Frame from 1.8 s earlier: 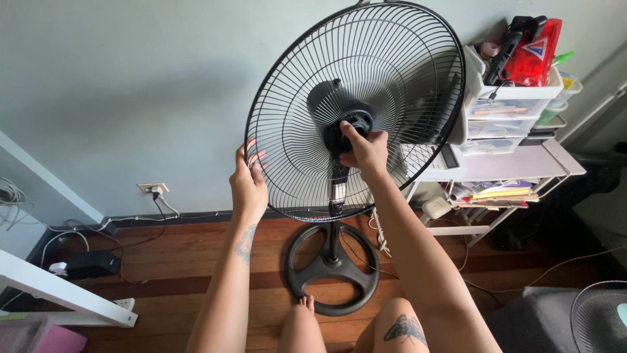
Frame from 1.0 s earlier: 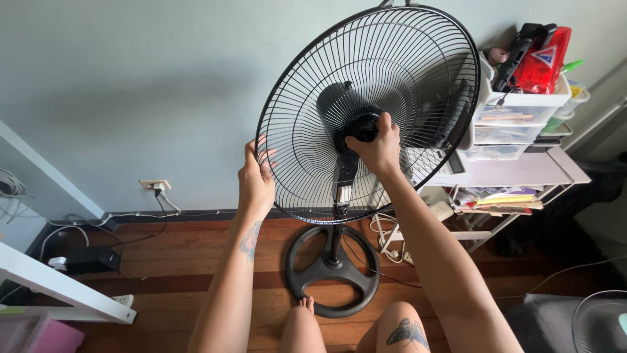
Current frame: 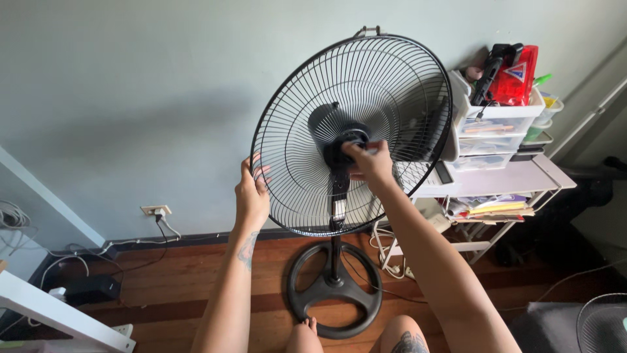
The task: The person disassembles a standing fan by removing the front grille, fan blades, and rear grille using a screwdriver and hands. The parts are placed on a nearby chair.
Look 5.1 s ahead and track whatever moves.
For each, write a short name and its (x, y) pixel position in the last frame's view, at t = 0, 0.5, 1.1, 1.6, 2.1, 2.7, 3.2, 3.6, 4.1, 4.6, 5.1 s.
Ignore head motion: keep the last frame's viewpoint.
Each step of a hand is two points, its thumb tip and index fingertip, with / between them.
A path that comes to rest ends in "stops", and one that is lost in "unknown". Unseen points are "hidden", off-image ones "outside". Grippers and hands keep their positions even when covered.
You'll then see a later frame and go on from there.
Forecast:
right hand: (347, 146)/(367, 144) (367, 147)/(376, 143) (381, 148)/(379, 153) (372, 139)/(366, 155) (340, 149)/(369, 142) (345, 166)/(369, 132) (354, 130)/(358, 150) (356, 162)/(349, 138) (363, 149)/(377, 145) (347, 162)/(360, 140) (362, 149)/(378, 135)

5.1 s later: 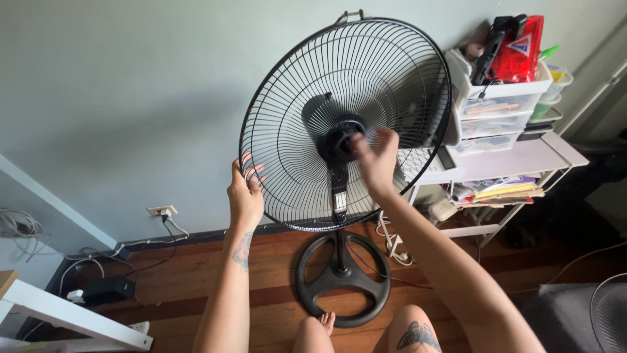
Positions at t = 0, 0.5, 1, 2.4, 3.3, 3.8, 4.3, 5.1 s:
black wire rear fan grille: (346, 127) (343, 126) (342, 127) (350, 138) (354, 139) (354, 139) (355, 137) (347, 132)
black plastic locking ring nut: (349, 142) (345, 139) (346, 140) (350, 143) (351, 143) (352, 145) (350, 143) (424, 167)
right hand: (355, 139)/(373, 123) (345, 126)/(362, 134) (335, 153)/(356, 126) (360, 130)/(350, 148) (338, 160)/(359, 128) (356, 134)/(370, 146) (347, 162)/(340, 141) (425, 151)/(424, 151)

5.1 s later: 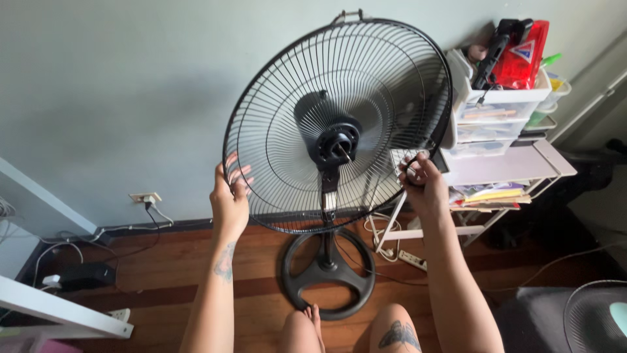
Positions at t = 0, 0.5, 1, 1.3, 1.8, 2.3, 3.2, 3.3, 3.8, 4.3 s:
black wire rear fan grille: (339, 128) (317, 132) (317, 132) (317, 132) (317, 132) (317, 132) (317, 132) (317, 132) (336, 110) (336, 111)
black plastic locking ring nut: (418, 172) (488, 213) outside outside outside outside stops
left hand: (238, 180)/(234, 155) (259, 203)/(225, 193) (436, 290)/(433, 271) outside/(546, 339) outside outside (373, 232)/(369, 214) (335, 225)/(328, 209) (272, 184)/(252, 172) (259, 180)/(257, 171)
right hand: (421, 156)/(420, 155) (511, 203)/(499, 210) outside outside outside outside (436, 207)/(454, 199) (421, 189)/(439, 180) (424, 146)/(438, 138) (432, 157)/(434, 146)

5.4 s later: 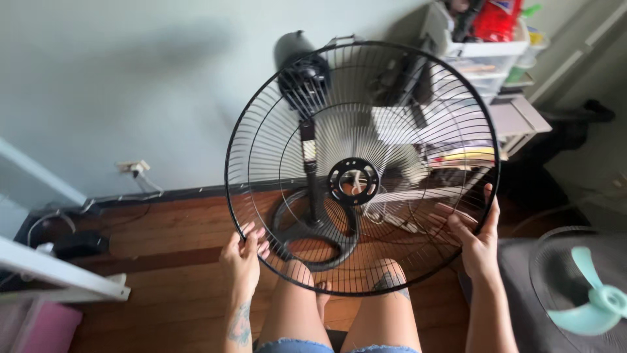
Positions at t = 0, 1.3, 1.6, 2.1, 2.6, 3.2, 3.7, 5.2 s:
black wire rear fan grille: (361, 171) outside outside outside (626, 304) (618, 301) stops
left hand: (253, 233)/(253, 224) (575, 308)/(560, 286) (547, 317)/(537, 299) (498, 291)/(487, 272) (503, 300)/(495, 281) (406, 262)/(399, 243) (293, 263)/(281, 249) (338, 223)/(334, 200)
right hand: (453, 216)/(485, 185) outside outside (597, 344)/outside (599, 342)/outside (531, 269)/(537, 272) (400, 202)/(404, 195) (377, 217)/(385, 183)

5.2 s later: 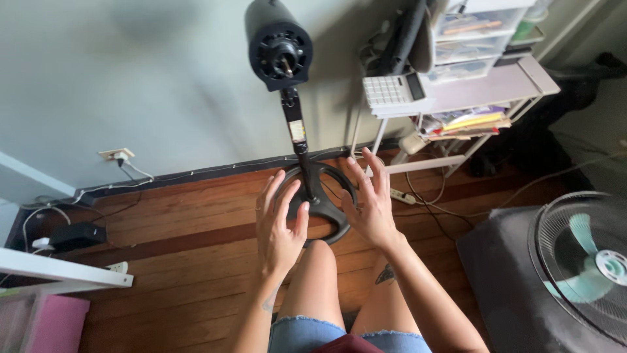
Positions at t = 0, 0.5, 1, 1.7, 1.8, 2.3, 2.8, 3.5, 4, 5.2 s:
black wire rear fan grille: (598, 265) (598, 265) (598, 265) (598, 265) (598, 265) (605, 253) (608, 252) (580, 246) (427, 159) (285, 68)
left hand: (304, 204)/(296, 181) (333, 198)/(327, 179) (430, 237)/(434, 215) (562, 299)/(579, 275) (580, 308)/(598, 285) (614, 318)/outside (607, 311)/(622, 300) (479, 199)/(466, 164) (309, 187)/(308, 176) (197, 154)/(193, 146)
right hand: (347, 193)/(350, 158) (405, 206)/(417, 174) (474, 236)/(510, 211) (615, 334)/outside (603, 329)/outside (576, 302)/(568, 307) (573, 307)/(577, 308) outside (499, 258)/(502, 244) (371, 110)/(371, 101)

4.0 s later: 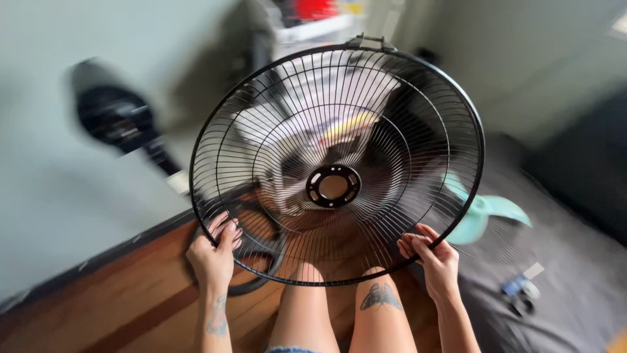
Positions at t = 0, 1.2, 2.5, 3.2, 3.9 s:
black wire rear fan grille: (336, 169) (172, 113) (168, 84) (159, 80) (155, 81)
left hand: (231, 224)/(229, 213) (98, 223)/(92, 216) (102, 191)/(96, 185) (97, 181)/(90, 176) (186, 134)/(148, 89)
right hand: (419, 238)/(419, 225) (278, 136)/(277, 128) (271, 116)/(270, 109) (265, 110)/(264, 106) (263, 111)/(263, 112)

